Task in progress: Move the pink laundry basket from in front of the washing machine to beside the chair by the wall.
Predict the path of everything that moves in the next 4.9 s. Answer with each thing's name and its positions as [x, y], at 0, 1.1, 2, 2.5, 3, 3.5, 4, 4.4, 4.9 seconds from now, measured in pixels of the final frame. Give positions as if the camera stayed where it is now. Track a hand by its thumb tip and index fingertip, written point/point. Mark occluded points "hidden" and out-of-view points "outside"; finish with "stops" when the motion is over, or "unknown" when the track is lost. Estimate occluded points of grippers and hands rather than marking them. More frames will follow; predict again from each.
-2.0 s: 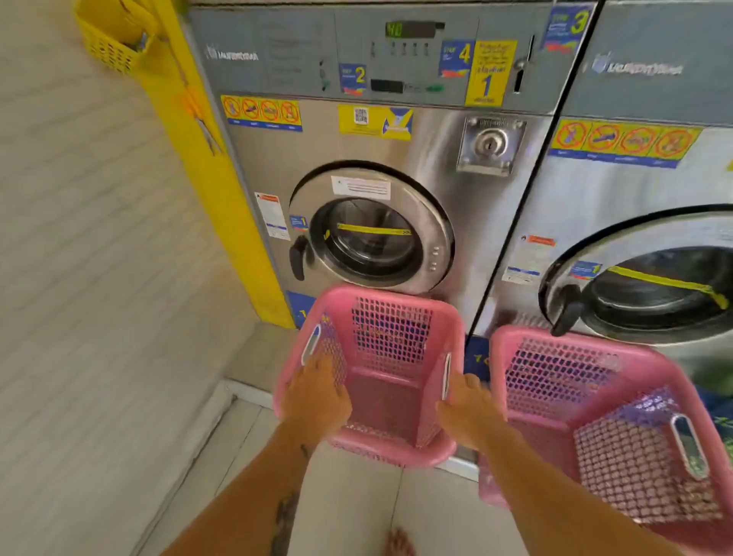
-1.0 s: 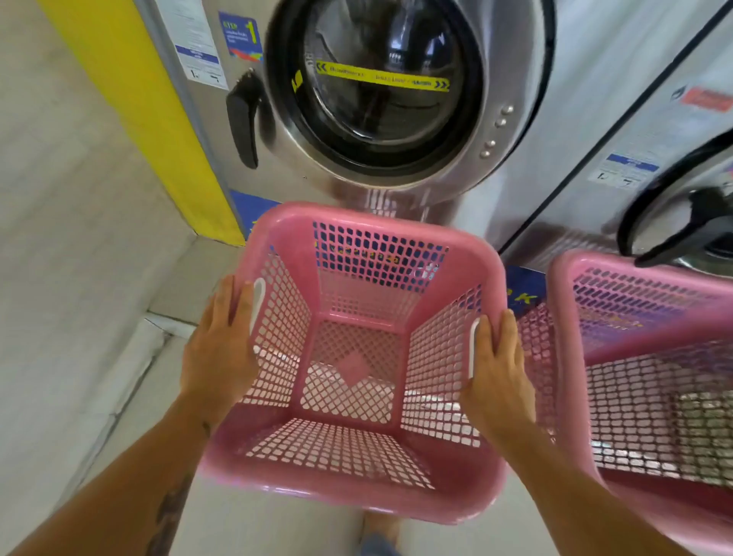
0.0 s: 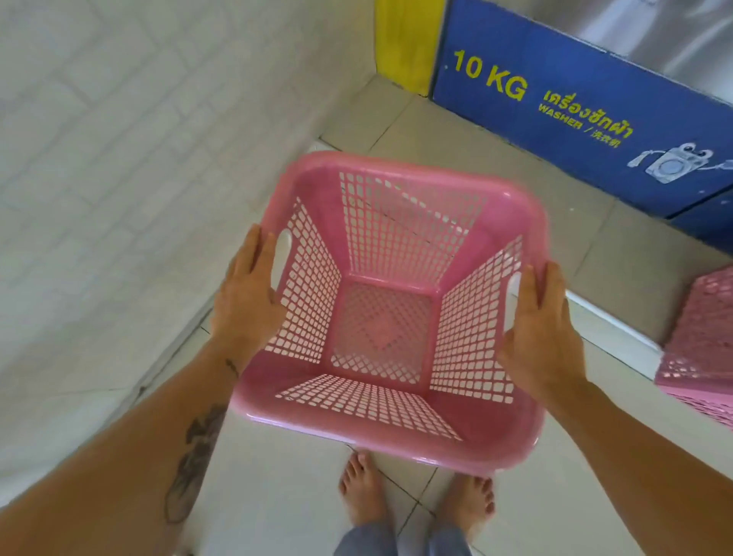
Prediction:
pink laundry basket: [389, 319] [385, 296] stops
pink laundry basket: [701, 350] [701, 350] outside outside [730, 455] [712, 453] [708, 448] stops
left hand: [270, 295]/[269, 231] outside outside outside [610, 401]/[655, 323] [651, 404]/[642, 351] outside unknown
right hand: [502, 341]/[524, 276] outside outside outside outside outside outside unknown

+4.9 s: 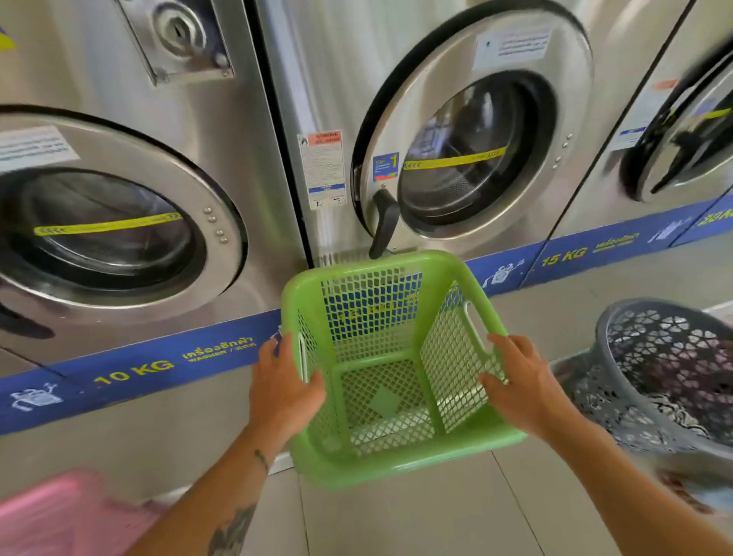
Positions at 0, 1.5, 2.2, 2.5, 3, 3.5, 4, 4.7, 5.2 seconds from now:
green laundry basket: [395, 367] [378, 520] [369, 524] [302, 448] [302, 448] [302, 448] [302, 448] [302, 448] hidden
left hand: [316, 373]/[291, 335] outside/[217, 509] outside outside outside unknown
right hand: [486, 378]/[491, 339] [475, 477]/[447, 416] [418, 520]/[408, 458] outside/[361, 494] outside unknown

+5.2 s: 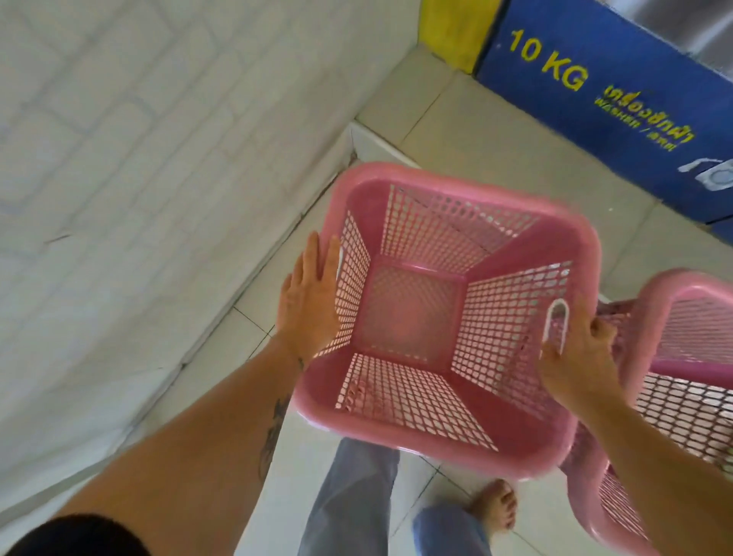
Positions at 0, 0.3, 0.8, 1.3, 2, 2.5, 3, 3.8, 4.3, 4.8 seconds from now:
pink laundry basket: [441, 321] [413, 345] outside outside hidden hidden hidden outside outside hidden
left hand: [336, 317]/[331, 241] [279, 333]/[271, 260] outside unknown
right hand: [551, 343]/[571, 291] [570, 339]/[573, 272] outside unknown

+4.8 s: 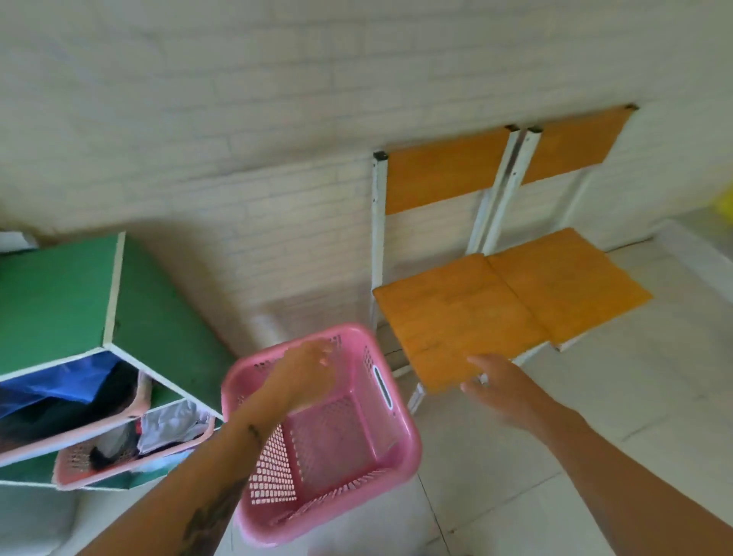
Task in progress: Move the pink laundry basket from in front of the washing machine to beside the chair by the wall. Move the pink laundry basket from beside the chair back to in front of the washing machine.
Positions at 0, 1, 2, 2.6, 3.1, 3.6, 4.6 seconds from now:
left hand: [330, 365]/[344, 346] outside outside outside outside outside outside
right hand: [470, 382]/[474, 359] outside outside outside outside outside outside

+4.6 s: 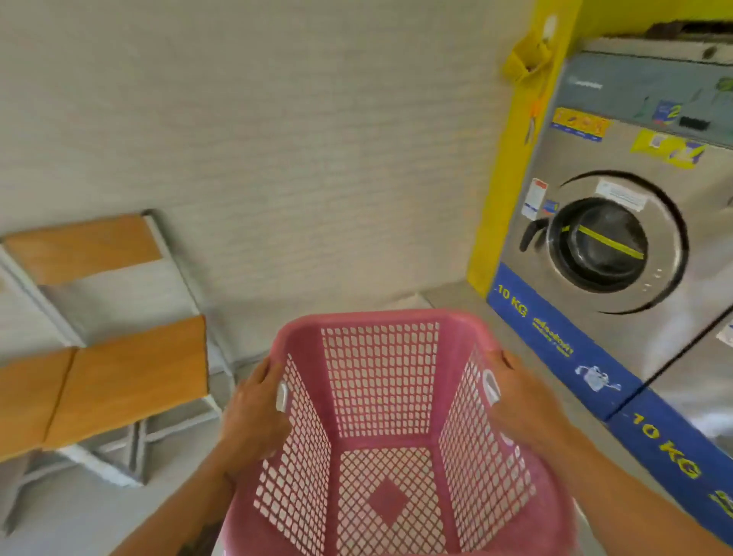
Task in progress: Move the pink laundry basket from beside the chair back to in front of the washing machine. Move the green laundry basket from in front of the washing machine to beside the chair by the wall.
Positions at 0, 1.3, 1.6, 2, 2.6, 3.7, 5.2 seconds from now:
pink laundry basket: [395, 441] outside outside outside outside outside hidden
left hand: [275, 415]/[276, 349] outside outside outside outside outside outside
right hand: [490, 405]/[479, 357] outside outside outside outside outside outside

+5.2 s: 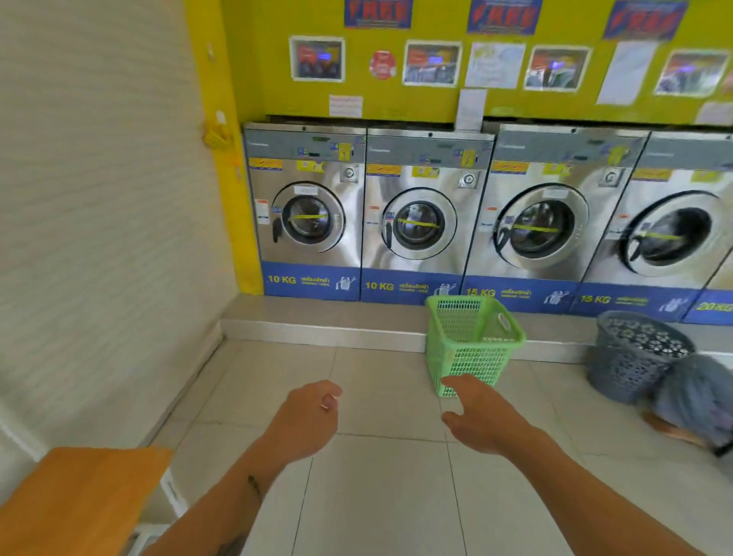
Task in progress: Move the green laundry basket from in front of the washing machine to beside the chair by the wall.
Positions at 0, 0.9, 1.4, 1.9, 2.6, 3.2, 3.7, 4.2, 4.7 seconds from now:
green laundry basket: [470, 344] [470, 344] [470, 344] [470, 344] [473, 345] [467, 312] [458, 295] [452, 351] [458, 522]
left hand: [335, 391]/[346, 383] [450, 271]/[450, 268] [455, 264]/[448, 260] [457, 282]/[448, 277] [440, 322]/[432, 305] [430, 289]/[420, 275] [445, 281]/[424, 264] [502, 381]/[463, 353] outside
right hand: [445, 405]/[446, 369] [531, 272]/[529, 262] [526, 268]/[528, 262] [519, 284]/[514, 280] [507, 322]/[499, 306] [496, 272]/[485, 261] [481, 249]/[466, 237] [465, 280]/[442, 269] [447, 378]/[409, 363]

